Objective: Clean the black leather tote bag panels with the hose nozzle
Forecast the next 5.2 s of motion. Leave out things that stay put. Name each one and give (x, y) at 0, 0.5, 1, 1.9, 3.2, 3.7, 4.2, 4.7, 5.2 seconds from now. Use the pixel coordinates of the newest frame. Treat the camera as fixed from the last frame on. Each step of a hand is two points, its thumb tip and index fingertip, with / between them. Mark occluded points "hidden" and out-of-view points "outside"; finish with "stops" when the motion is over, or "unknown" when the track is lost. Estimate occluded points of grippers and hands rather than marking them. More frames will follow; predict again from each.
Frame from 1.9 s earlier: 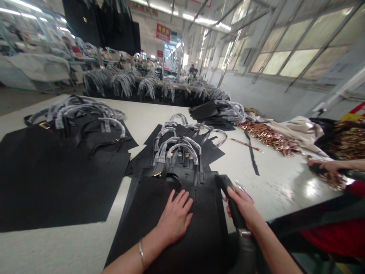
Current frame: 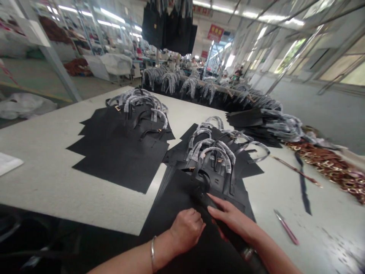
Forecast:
black hose nozzle: (211, 209) (200, 202) (217, 188) (223, 216) hidden (273, 234) (259, 221) (245, 249) (232, 244)
black leather tote panel with buckle strap: (185, 221) (185, 221) (185, 221) (185, 221) (217, 195) (208, 222) (202, 220) (197, 233) (202, 237)
left hand: (203, 224)/(201, 226) (203, 223)/(203, 223) (205, 220)/(202, 204) (207, 223)/(207, 208) (230, 186)/(219, 183) (233, 203)/(233, 190) (227, 219)/(236, 214) (200, 234)/(204, 236) (198, 242)/(209, 230)
right hand: (207, 206)/(203, 194) (198, 206)/(195, 192) (220, 194)/(220, 183) (224, 213)/(220, 201) unknown

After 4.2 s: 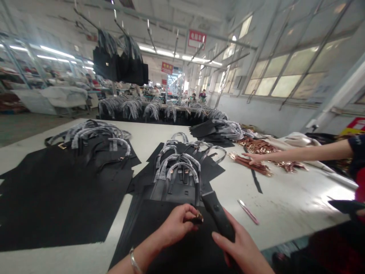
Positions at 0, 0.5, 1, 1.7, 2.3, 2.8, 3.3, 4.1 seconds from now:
black hose nozzle: (218, 215) (215, 249) (201, 250) outside (236, 239) (217, 215) (216, 202) (220, 201)
black leather tote panel with buckle strap: (171, 240) (172, 257) (176, 259) (175, 262) (122, 207) (95, 184) stops
left hand: (193, 226)/(200, 218) (173, 257)/(178, 258) (171, 269)/(181, 248) (170, 210)/(161, 197) (123, 164)/(121, 162) (185, 225)/(190, 205) (188, 223)/(193, 205) (185, 240)/(193, 218)
right hand: (212, 229)/(218, 206) (212, 272)/(216, 238) outside/(200, 235) outside/(264, 270) unknown

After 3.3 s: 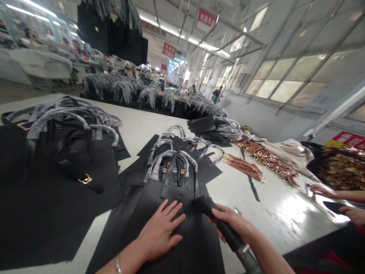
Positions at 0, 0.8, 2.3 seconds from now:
black hose nozzle: (216, 217) (220, 214) (208, 236)
left hand: (181, 239)/(188, 216) (176, 261)/(187, 234) (189, 270)/(192, 242)
right hand: (211, 209)/(209, 211) (217, 204)/(216, 209) (209, 241)/(201, 222)

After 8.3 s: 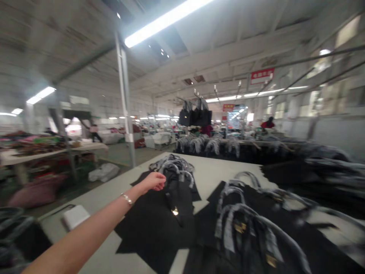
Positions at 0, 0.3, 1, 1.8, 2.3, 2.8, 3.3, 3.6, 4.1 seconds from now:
black leather tote panel with buckle strap: (245, 265) (245, 265) outside outside outside outside outside outside outside
left hand: (167, 179)/(165, 180) (208, 259)/(203, 254) (223, 265)/(219, 263) outside outside outside outside outside outside

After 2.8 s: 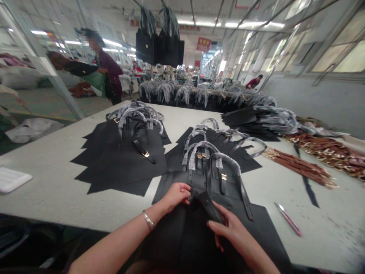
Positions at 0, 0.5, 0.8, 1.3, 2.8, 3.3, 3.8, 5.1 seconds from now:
black hose nozzle: (211, 212) (208, 211) (204, 205) (208, 208) (229, 218) (267, 234) (295, 256) (233, 205)
black leather tote panel with buckle strap: (197, 232) (197, 232) (193, 230) (191, 233) (211, 237) (213, 229) (216, 217) (206, 229)
left hand: (193, 196)/(191, 192) (194, 196)/(192, 189) (194, 197)/(193, 193) (195, 200)/(194, 194) (203, 205)/(201, 205) unknown
right hand: (209, 220)/(210, 202) (208, 220)/(204, 201) (202, 210)/(199, 194) (209, 211)/(206, 198) (226, 216)/(223, 203) (269, 239)/(263, 228) (297, 259)/(287, 248) (227, 199)/(227, 192)

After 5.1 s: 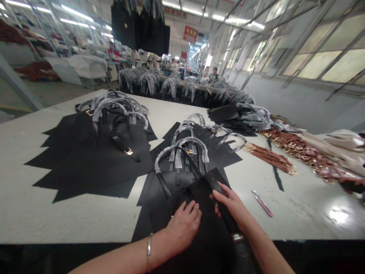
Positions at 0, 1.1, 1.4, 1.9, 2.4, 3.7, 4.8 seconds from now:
black hose nozzle: (220, 198) (200, 201) (202, 214) (204, 203) (210, 219) (228, 219) (233, 221)
black leather tote panel with buckle strap: (194, 225) (185, 231) (185, 231) (184, 234) (193, 239) (201, 231) (198, 227)
left hand: (199, 224)/(202, 213) (195, 230)/(198, 226) (173, 204)/(174, 195) (174, 202)/(173, 197) (193, 214)/(199, 209) (219, 212)/(217, 212) (202, 197)/(208, 201)
right hand: (214, 193)/(214, 186) (196, 208)/(199, 193) (203, 221)/(202, 204) (200, 209)/(203, 192) (222, 233)/(209, 213) (240, 226)/(225, 213) (241, 236)/(235, 214)

